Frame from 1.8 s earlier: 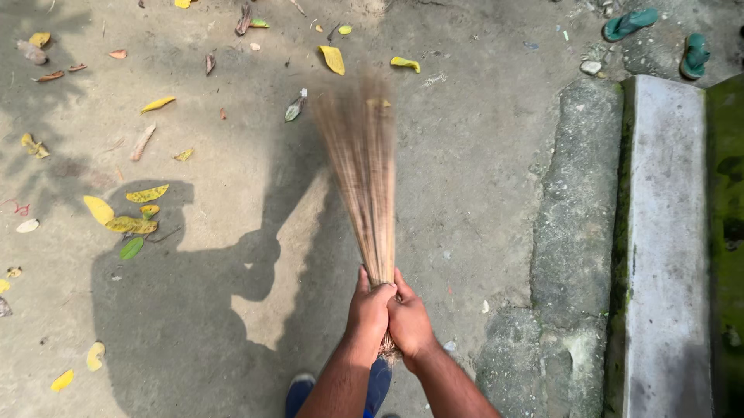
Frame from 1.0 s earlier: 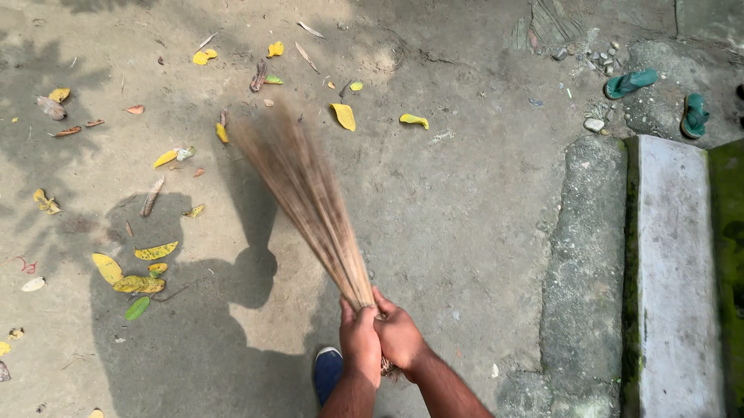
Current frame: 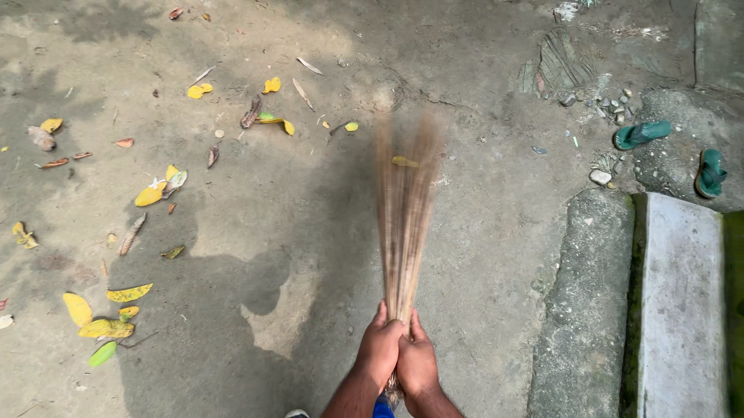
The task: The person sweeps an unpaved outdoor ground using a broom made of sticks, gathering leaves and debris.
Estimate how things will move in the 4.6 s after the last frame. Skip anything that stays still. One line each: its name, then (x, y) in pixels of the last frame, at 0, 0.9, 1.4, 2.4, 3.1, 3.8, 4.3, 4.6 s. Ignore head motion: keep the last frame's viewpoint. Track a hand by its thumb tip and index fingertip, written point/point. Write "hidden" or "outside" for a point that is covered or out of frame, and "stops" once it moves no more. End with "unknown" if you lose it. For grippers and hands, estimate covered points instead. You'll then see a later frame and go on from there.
stick broom: (401, 244) (417, 197) (311, 191) (261, 141) (338, 112) (435, 74) (352, 29) (450, 8)
curled yellow leaf: (405, 161) (405, 161) (227, 131) (162, 141) stops
left hand: (400, 322)/(390, 300) (423, 265)/(410, 251) (357, 231)/(349, 230) (327, 186)/(313, 192) (367, 137)/(359, 147) (435, 106)/(437, 109) (396, 73)/(384, 78) (435, 48)/(435, 51)
right hand: (398, 331)/(413, 313) (425, 271)/(432, 255) (355, 235)/(363, 219) (328, 187)/(330, 174) (370, 140)/(375, 136) (433, 103)/(441, 108) (398, 79)/(398, 76) (434, 46)/(441, 47)

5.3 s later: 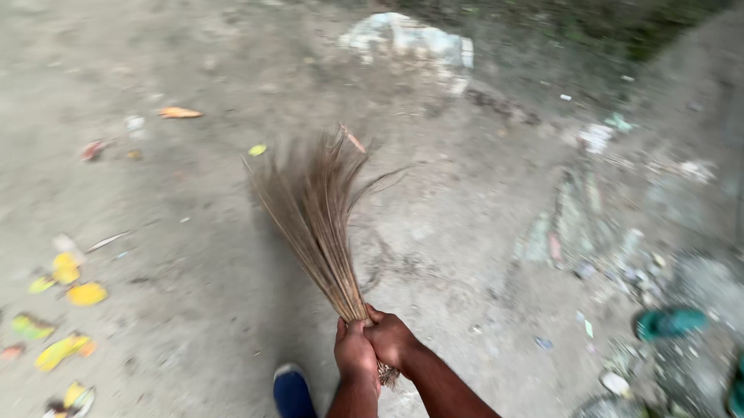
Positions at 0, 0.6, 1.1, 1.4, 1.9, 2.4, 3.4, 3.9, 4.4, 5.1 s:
stick broom: (331, 258) (253, 241) (118, 337) (56, 300) (162, 227) (121, 168) (192, 89) (32, 150) (83, 82) outside
orange dried leaf: (179, 113) (179, 113) (179, 113) (179, 113) (179, 113) outside outside stops
left hand: (357, 320)/(347, 316) (288, 320)/(279, 307) (184, 376)/(192, 365) (167, 353)/(162, 346) (198, 266)/(208, 255) (196, 228)/(196, 224) (228, 155)/(222, 156) (112, 149)/(111, 158) (92, 122)/(129, 135) (57, 96)/(60, 115)
right hand: (360, 331)/(369, 312) (286, 333)/(300, 299) (184, 380)/(201, 348) (170, 360)/(178, 318) (193, 274)/(204, 257) (185, 232)/(192, 207) (217, 156)/(238, 142) (113, 152)/(124, 144) (91, 120)/(132, 116) (48, 96)/(70, 86)

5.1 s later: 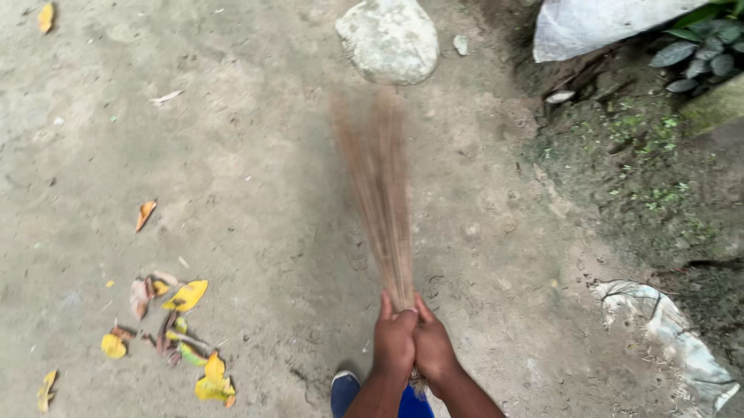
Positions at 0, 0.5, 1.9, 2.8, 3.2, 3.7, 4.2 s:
stick broom: (387, 232) (460, 231) (355, 135) (298, 72) (270, 91) (331, 32) (281, 16)
left hand: (410, 311)/(386, 293) (472, 277)/(464, 273) (379, 191)/(367, 188) (325, 126)/(310, 130) (312, 103)/(308, 120) (347, 77)/(339, 82) (335, 47)/(319, 64)
right hand: (410, 321)/(417, 294) (463, 281)/(455, 275) (383, 203)/(385, 186) (326, 126)/(331, 114) (308, 101)/(300, 109) (349, 76)/(347, 77) (334, 42)/(336, 41)

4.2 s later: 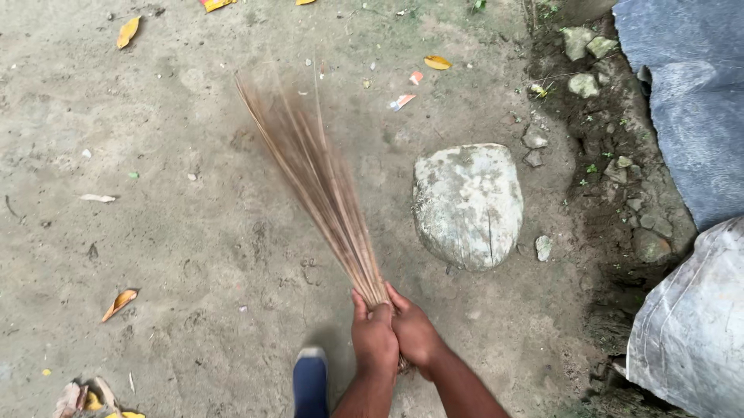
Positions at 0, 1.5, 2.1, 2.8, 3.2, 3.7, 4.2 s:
stick broom: (339, 226) (360, 133) (455, 100) (477, 60) (390, 62) (419, 8) (358, 2)
left hand: (384, 303)/(360, 289) (390, 182)/(375, 182) (450, 135)/(446, 139) (469, 112)/(453, 113) (420, 96)/(403, 108) (428, 53)/(413, 59) (413, 44)/(395, 55)
right hand: (382, 313)/(389, 284) (390, 177)/(397, 170) (451, 144)/(458, 146) (472, 122)/(478, 125) (420, 102)/(423, 100) (428, 71)/(435, 66) (415, 22)/(405, 30)

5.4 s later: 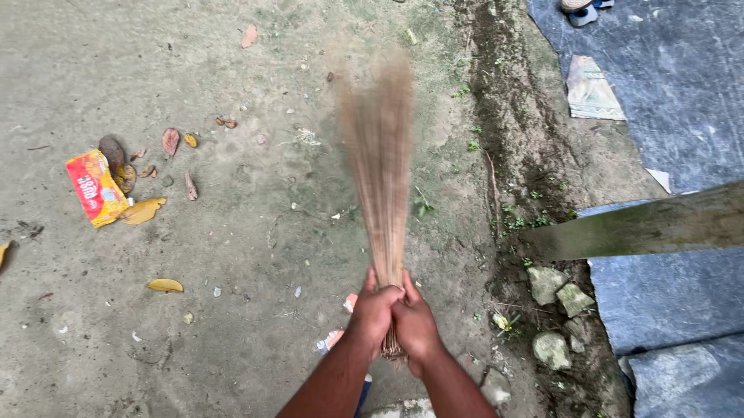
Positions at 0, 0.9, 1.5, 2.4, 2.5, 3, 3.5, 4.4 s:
stick broom: (384, 203) (339, 163) (221, 150) (257, 88) (263, 70) (353, 43) (212, 40) outside
left hand: (398, 290)/(381, 263) (347, 228)/(345, 212) (276, 193)/(259, 197) (324, 131)/(311, 138) (329, 118)/(314, 126) (363, 76)/(367, 79) (281, 64)/(273, 77) (251, 12)/(248, 22)
right hand: (394, 303)/(406, 273) (347, 237)/(355, 214) (276, 195)/(277, 182) (324, 121)/(322, 116) (327, 105)/(323, 99) (364, 71)/(374, 79) (282, 54)/(278, 57) (262, 21)/(256, 19)

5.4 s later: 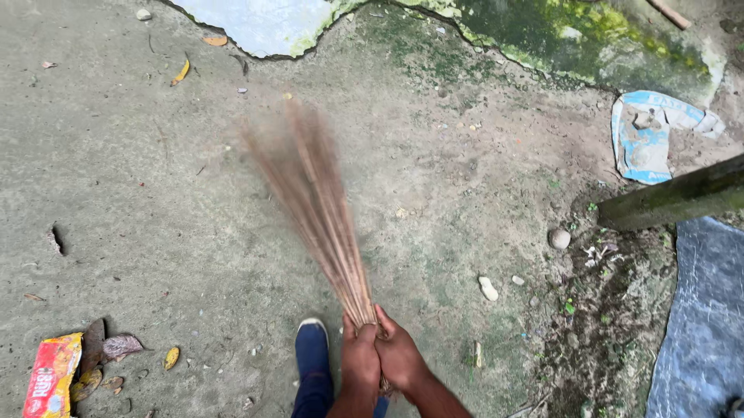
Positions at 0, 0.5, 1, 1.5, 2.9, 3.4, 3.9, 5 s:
stick broom: (334, 242) (324, 228) (295, 168) (253, 184) (289, 85) (182, 78) (174, 71) (212, 13)
left hand: (369, 326)/(356, 306) (342, 281)/(346, 272) (312, 245)/(308, 233) (297, 220)/(295, 222) (310, 123)/(316, 132) (241, 108)/(239, 111) (217, 89)/(227, 92) (253, 40)/(256, 46)
right hand: (374, 338)/(379, 310) (342, 281)/(342, 276) (318, 252)/(327, 233) (297, 221)/(301, 210) (306, 116)/(311, 127) (249, 113)/(249, 107) (212, 79)/(223, 93) (254, 32)/(262, 42)

